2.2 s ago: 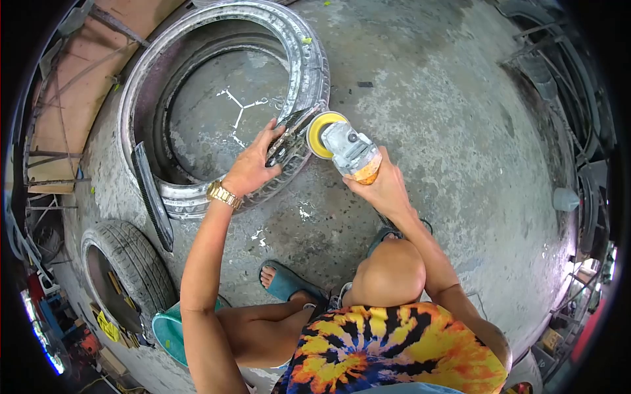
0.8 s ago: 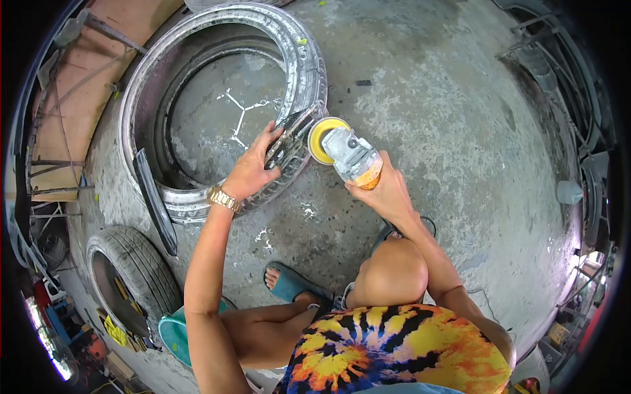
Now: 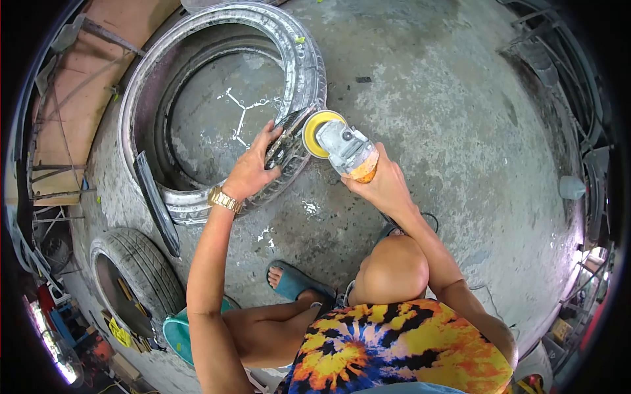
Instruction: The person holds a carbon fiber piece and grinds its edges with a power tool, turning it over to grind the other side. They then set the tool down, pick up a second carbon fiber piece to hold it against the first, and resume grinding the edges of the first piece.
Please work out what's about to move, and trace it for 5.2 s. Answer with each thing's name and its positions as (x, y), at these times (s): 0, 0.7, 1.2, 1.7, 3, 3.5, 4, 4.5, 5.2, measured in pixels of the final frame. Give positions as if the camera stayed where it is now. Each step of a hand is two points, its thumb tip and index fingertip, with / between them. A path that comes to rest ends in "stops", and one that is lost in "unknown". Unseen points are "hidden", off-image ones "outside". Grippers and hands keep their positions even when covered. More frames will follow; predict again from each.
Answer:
orange and gray angle grinder with yellow disc: (348, 151) (345, 155) (349, 146) (354, 136) (363, 116) (356, 119) (357, 113) (351, 120) (346, 118)
right hand: (344, 179)/(368, 159) (342, 181)/(365, 159) (345, 174)/(367, 153) (348, 164)/(371, 144) (353, 145)/(382, 127) (349, 149)/(376, 131) (348, 142)/(377, 125) (346, 148)/(375, 129) (343, 149)/(370, 128)

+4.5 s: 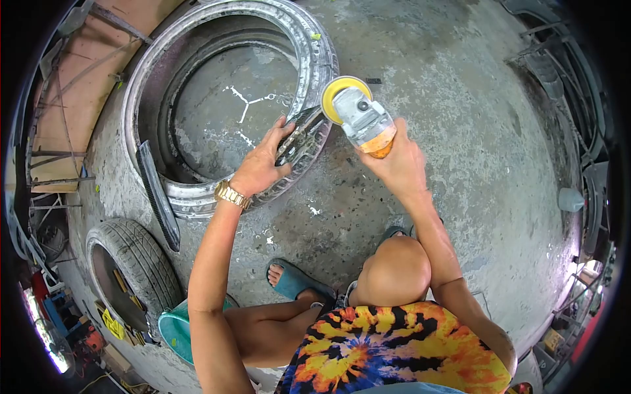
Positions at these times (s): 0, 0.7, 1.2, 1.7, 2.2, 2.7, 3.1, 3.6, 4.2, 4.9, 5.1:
orange and gray angle grinder with yellow disc: (366, 121) (361, 119) (349, 130) (367, 118) (421, 180) (413, 186) (414, 187) (406, 147) (349, 132) (347, 133) (341, 137)
long black carbon fiber piece: (300, 134) (299, 136) (296, 137) (300, 134) (299, 131) (280, 150) (280, 150) (290, 144) (283, 146) stops
left hand: (289, 167)/(292, 124) (289, 167)/(292, 124) (290, 166)/(292, 124) (289, 167)/(291, 125) (303, 158)/(289, 124) (241, 133)/(266, 140) (228, 124)/(246, 122) (268, 198)/(253, 147) (264, 192)/(254, 139) (266, 191)/(253, 141) unknown
right hand: (359, 149)/(389, 132) (356, 150)/(384, 130) (348, 157)/(375, 136) (356, 147)/(384, 129) (407, 193)/(421, 176) (401, 200)/(412, 183) (401, 203)/(411, 186) (389, 169)/(407, 144) (338, 160)/(366, 140) (339, 163)/(362, 139) (335, 167)/(357, 141)

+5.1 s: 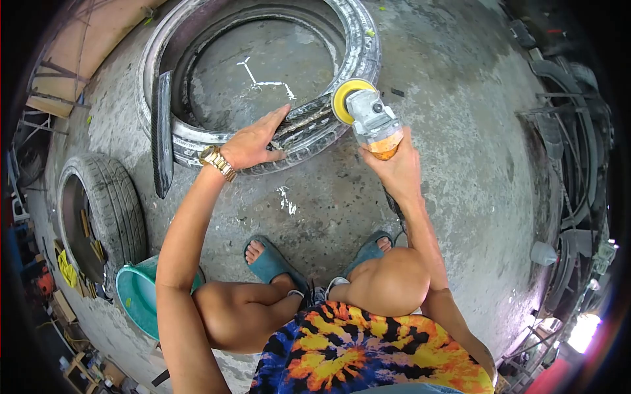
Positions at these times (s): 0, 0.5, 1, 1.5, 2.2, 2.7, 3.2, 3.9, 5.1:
orange and gray angle grinder with yellow disc: (376, 125) (378, 126) (420, 150) (431, 155) (430, 156) (431, 158) (433, 158) (440, 159) (438, 159)
long black carbon fiber piece: (310, 118) (309, 119) (321, 115) (327, 109) (319, 115) (319, 115) (308, 119) (326, 134) (321, 127)
right hand: (364, 150)/(388, 134) (361, 151)/(388, 137) (402, 162)/(420, 148) (414, 167)/(430, 152) (413, 168)/(430, 152) (413, 171)/(428, 154) (415, 171)/(429, 156) (420, 170)/(436, 156) (419, 170)/(435, 157)

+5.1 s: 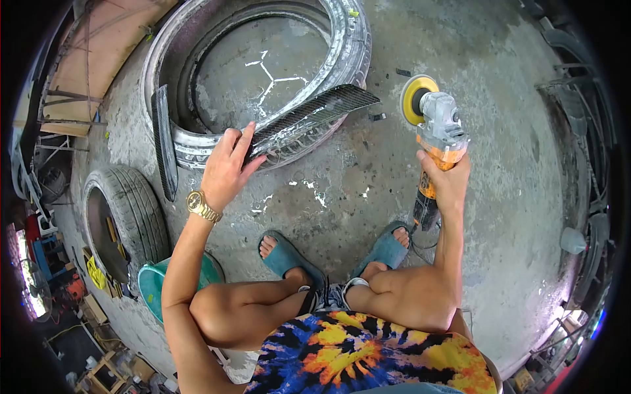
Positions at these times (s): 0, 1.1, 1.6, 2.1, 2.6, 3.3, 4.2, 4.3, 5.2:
orange and gray angle grinder with yellow disc: (442, 139) (382, 109) (368, 109) (368, 109) (372, 105) (373, 106) (362, 107) stops
long black carbon fiber piece: (308, 117) (310, 103) stops
left hand: (261, 160)/(253, 121) (284, 136)/(271, 108) (283, 134)/(273, 109) (283, 134)/(273, 111) stops
right hand: (419, 153)/(439, 137) (366, 135)/(394, 120) (352, 135)/(379, 118) (351, 135)/(379, 120) (357, 132)/(384, 113) (358, 132)/(386, 118) (347, 133)/(377, 116) unknown

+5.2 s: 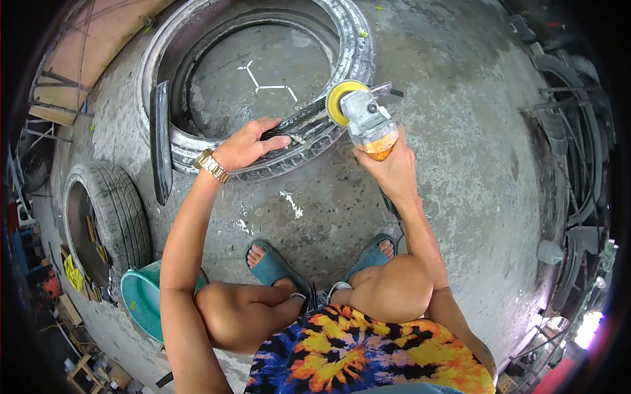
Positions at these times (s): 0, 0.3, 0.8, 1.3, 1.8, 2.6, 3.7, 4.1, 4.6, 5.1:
orange and gray angle grinder with yellow disc: (371, 125) (369, 128) (362, 129) (357, 131) (365, 125) (354, 131) (363, 128) (363, 127) (358, 128) (364, 126)
right hand: (354, 150)/(382, 136) (357, 151)/(384, 137) (350, 154)/(377, 138) (344, 157)/(372, 141) (352, 149)/(380, 134) (343, 156)/(373, 141) (351, 152)/(380, 137) (350, 150)/(379, 135) (345, 155)/(375, 138) (349, 151)/(378, 135)

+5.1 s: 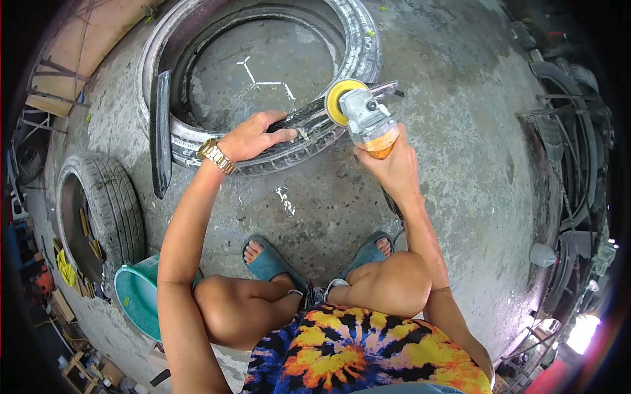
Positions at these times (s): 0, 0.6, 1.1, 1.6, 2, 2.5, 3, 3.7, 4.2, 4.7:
orange and gray angle grinder with yellow disc: (371, 124) (375, 124) (377, 122) (399, 112) (403, 114) (394, 114) (390, 115) (429, 110) (404, 112) (400, 112)
right hand: (356, 148)/(384, 133) (362, 147)/(390, 134) (364, 143)/(392, 132) (384, 133)/(411, 126) (389, 138)/(415, 127) (381, 136)/(408, 126) (377, 137)/(404, 127) (412, 124)/(434, 118) (390, 133)/(416, 127) (387, 135)/(412, 126)

